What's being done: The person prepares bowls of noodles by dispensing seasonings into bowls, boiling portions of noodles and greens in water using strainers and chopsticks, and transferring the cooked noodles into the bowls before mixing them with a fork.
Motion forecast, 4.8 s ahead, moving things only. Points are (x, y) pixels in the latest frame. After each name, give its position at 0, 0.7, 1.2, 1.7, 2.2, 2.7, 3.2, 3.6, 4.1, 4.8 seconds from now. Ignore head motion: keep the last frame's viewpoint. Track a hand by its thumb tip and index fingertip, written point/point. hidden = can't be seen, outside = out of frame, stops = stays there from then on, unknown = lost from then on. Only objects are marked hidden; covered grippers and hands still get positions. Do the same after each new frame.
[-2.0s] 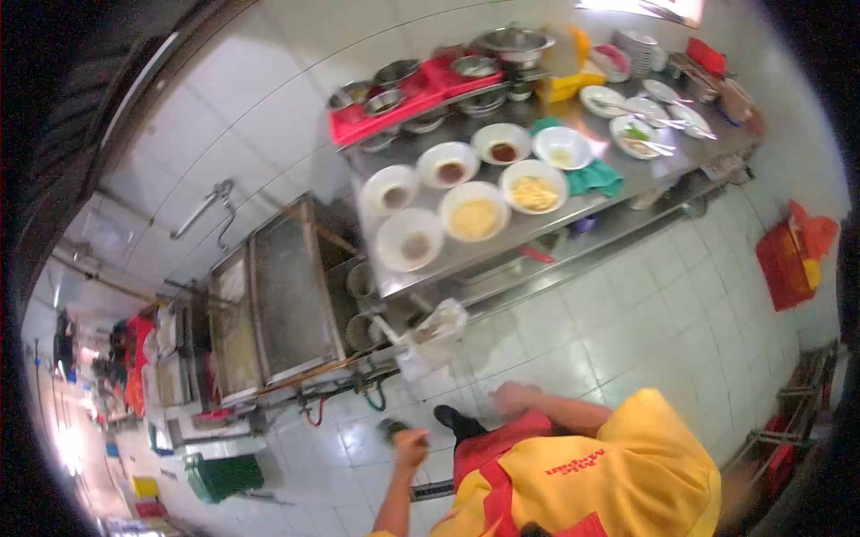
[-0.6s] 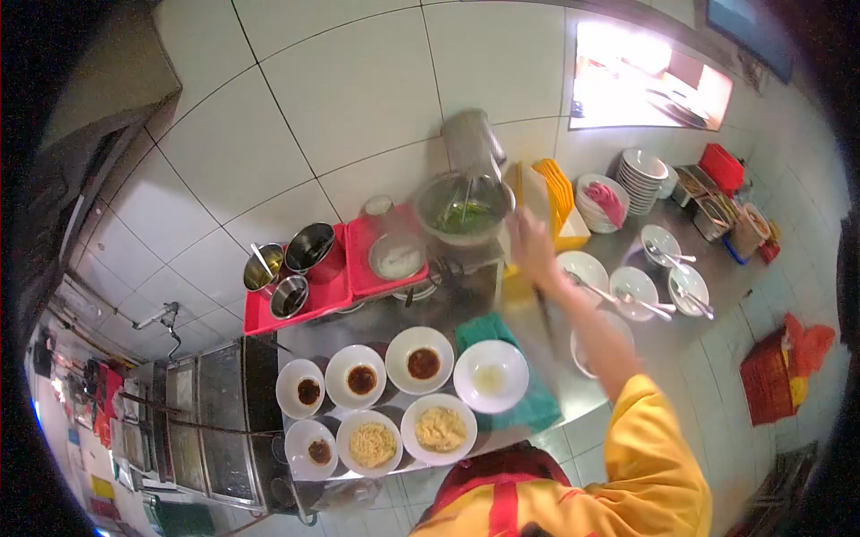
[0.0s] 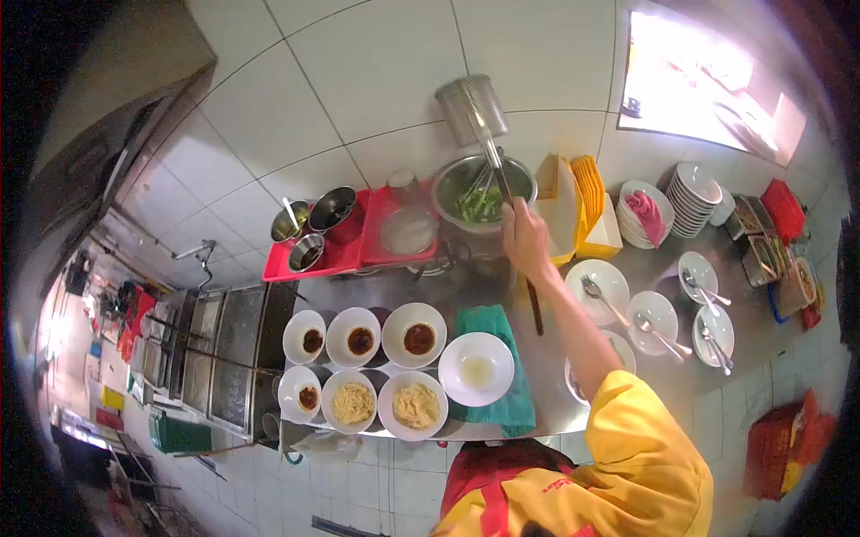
long-handled metal noodle strainer: (474, 115) (458, 107) (437, 151) (450, 151) (477, 137) (464, 136) (256, 214) (210, 455) (269, 403) (268, 393)
metal tongs: (477, 185) (477, 185) (484, 178) (541, 163) (518, 193) (507, 223) (489, 195) (500, 194) stops
left hand: (438, 477)/(437, 480) (442, 384)/(483, 379) (445, 310)/(465, 311) (515, 283)/(523, 289) (559, 295)/(561, 302) (532, 289)/(535, 302) (309, 466)/(330, 464) outside (262, 494)/(261, 492) (272, 493)/(266, 486)
right hand: (506, 210)/(512, 212) (473, 127)/(472, 143) (504, 180)/(502, 177) (577, 174)/(577, 165) (541, 208)/(542, 208) (536, 231)/(540, 233) (477, 184)/(486, 160) (317, 374)/(312, 358) (288, 476)/(293, 464) (318, 296)/(326, 302)

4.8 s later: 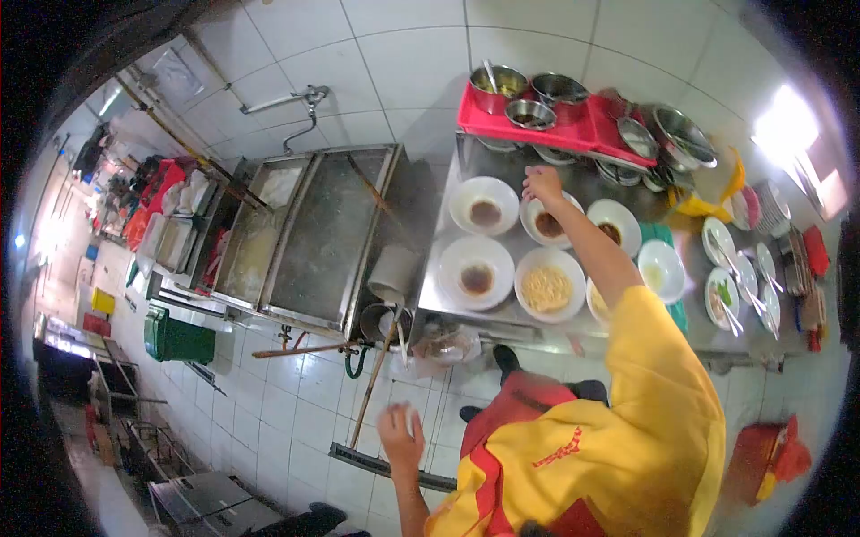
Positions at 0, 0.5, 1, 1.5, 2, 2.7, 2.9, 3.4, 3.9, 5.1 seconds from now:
white mixing bowl: (598, 301) (598, 301) (598, 301) (613, 296) (630, 326) (699, 373) (705, 399) (718, 421) (741, 409) (744, 391)
metal fork: hidden (536, 170) (652, 295) (632, 299) (668, 322) (742, 385) (717, 404) (731, 423) (771, 404) (751, 397)
portion of yellow noodles: (599, 303) (599, 303) (599, 303) (607, 297) (625, 329) (690, 378) (696, 406) (709, 430) (735, 413) (738, 395)
left hand: (414, 415)/(406, 405) (459, 433)/(459, 431) (560, 359)/(560, 362) (598, 303)/(596, 306) (610, 332)/(595, 326) (685, 362)/(680, 354) (695, 386)/(691, 379) (715, 404)/(711, 396) (737, 402)/(731, 391) (740, 389)/(729, 375)
right hand: (528, 164)/(527, 174) (555, 180)/(548, 186) (667, 306)/(667, 305) (635, 306)/(638, 305) (680, 326)/(680, 327) (743, 395)/(744, 395) (724, 400)/(724, 401) (741, 420)/(740, 420) (770, 411)/(771, 412) (756, 397)/(757, 398)

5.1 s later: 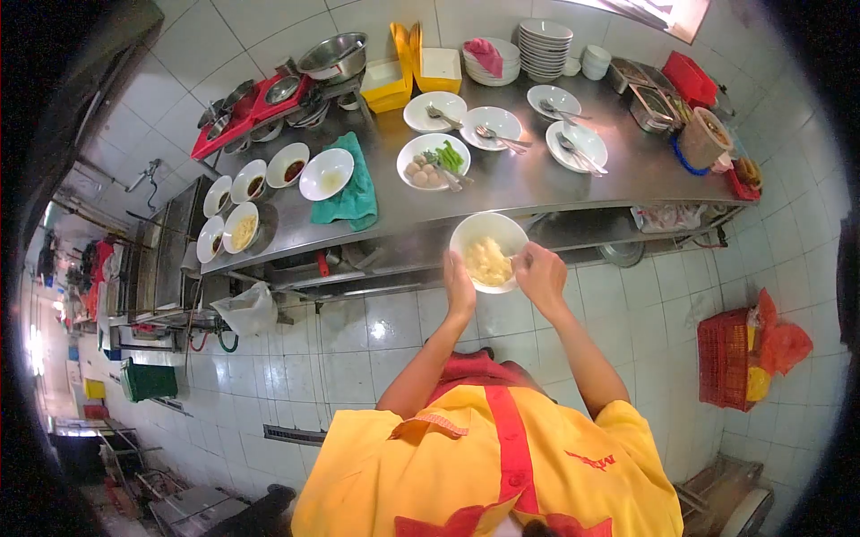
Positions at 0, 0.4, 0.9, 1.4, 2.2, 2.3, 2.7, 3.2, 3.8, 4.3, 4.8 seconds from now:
white mixing bowl: (489, 252) (478, 246) (472, 238) (456, 236) (370, 123) (371, 115) (386, 98) (411, 99) (421, 83) (431, 87) (435, 82)
metal fork: (509, 258) (508, 242) (498, 234) (454, 171) (381, 82) (391, 77) (397, 64) (392, 67) (430, 74) (450, 93) hidden
portion of yellow noodles: (488, 262) (477, 251) (474, 248) (463, 246) (384, 142) (383, 130) (396, 115) (416, 113) (425, 103) (428, 117) (428, 117)
left hand: (453, 249)/(451, 239) (440, 244)/(443, 233) (431, 236)/(442, 226) (429, 245)/(418, 229) (329, 118)/(345, 119) (334, 109)/(345, 117) (347, 93)/(362, 96) (378, 82)/(386, 91) (399, 73)/(400, 67) (415, 89)/(426, 73) (415, 82)/(428, 68)
right hand: (522, 257)/(528, 258) (526, 244)/(528, 245) (516, 238)/(517, 238) (470, 230)/(477, 224) (387, 84)/(386, 84) (408, 72)/(407, 70) (403, 64)/(404, 61) (401, 62)/(399, 63) (440, 68)/(441, 69) (458, 90)/(462, 89) (463, 92)/(470, 89)

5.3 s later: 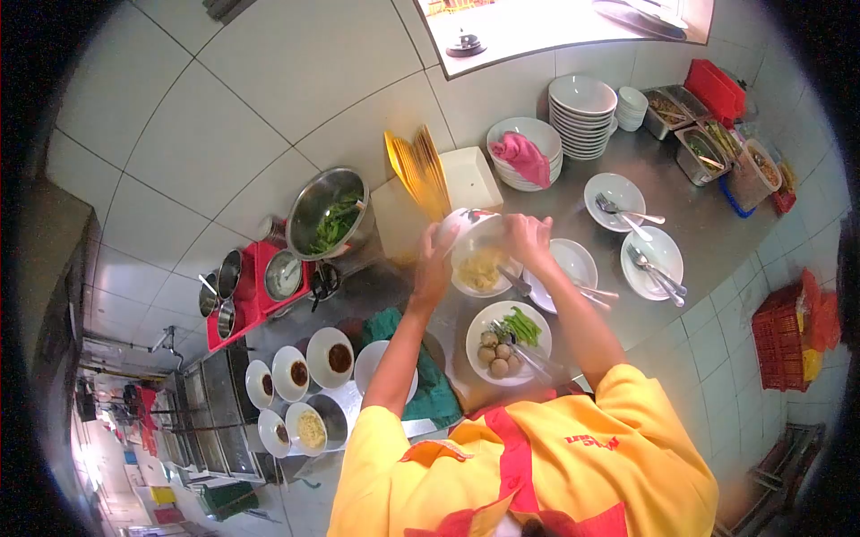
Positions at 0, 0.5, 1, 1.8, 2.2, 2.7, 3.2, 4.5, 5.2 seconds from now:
white mixing bowl: (473, 239) (426, 269) (363, 445) (348, 423) (348, 423) (348, 423) (348, 423) hidden hidden
white mixing bowl: (306, 428) (306, 428) (306, 428) (306, 428) (306, 428) (305, 430) (389, 444) (718, 497) outside
metal fork: hidden hidden hidden (198, 359) (289, 421) (309, 420) (382, 458) (724, 527) outside
left hand: (446, 250)/(454, 230) (401, 279)/(392, 261) (348, 466)/(356, 461) (312, 466)/(321, 456) (291, 450)/(301, 443) (291, 450)/(301, 442) (342, 454)/(356, 432) (737, 472)/(733, 465) outside
right hand: (508, 237)/(509, 235) (505, 243)/(506, 238) (368, 325)/(368, 318) (195, 352)/(198, 346) (289, 414)/(290, 413) (310, 418)/(313, 409) (399, 458)/(400, 461) outside outside

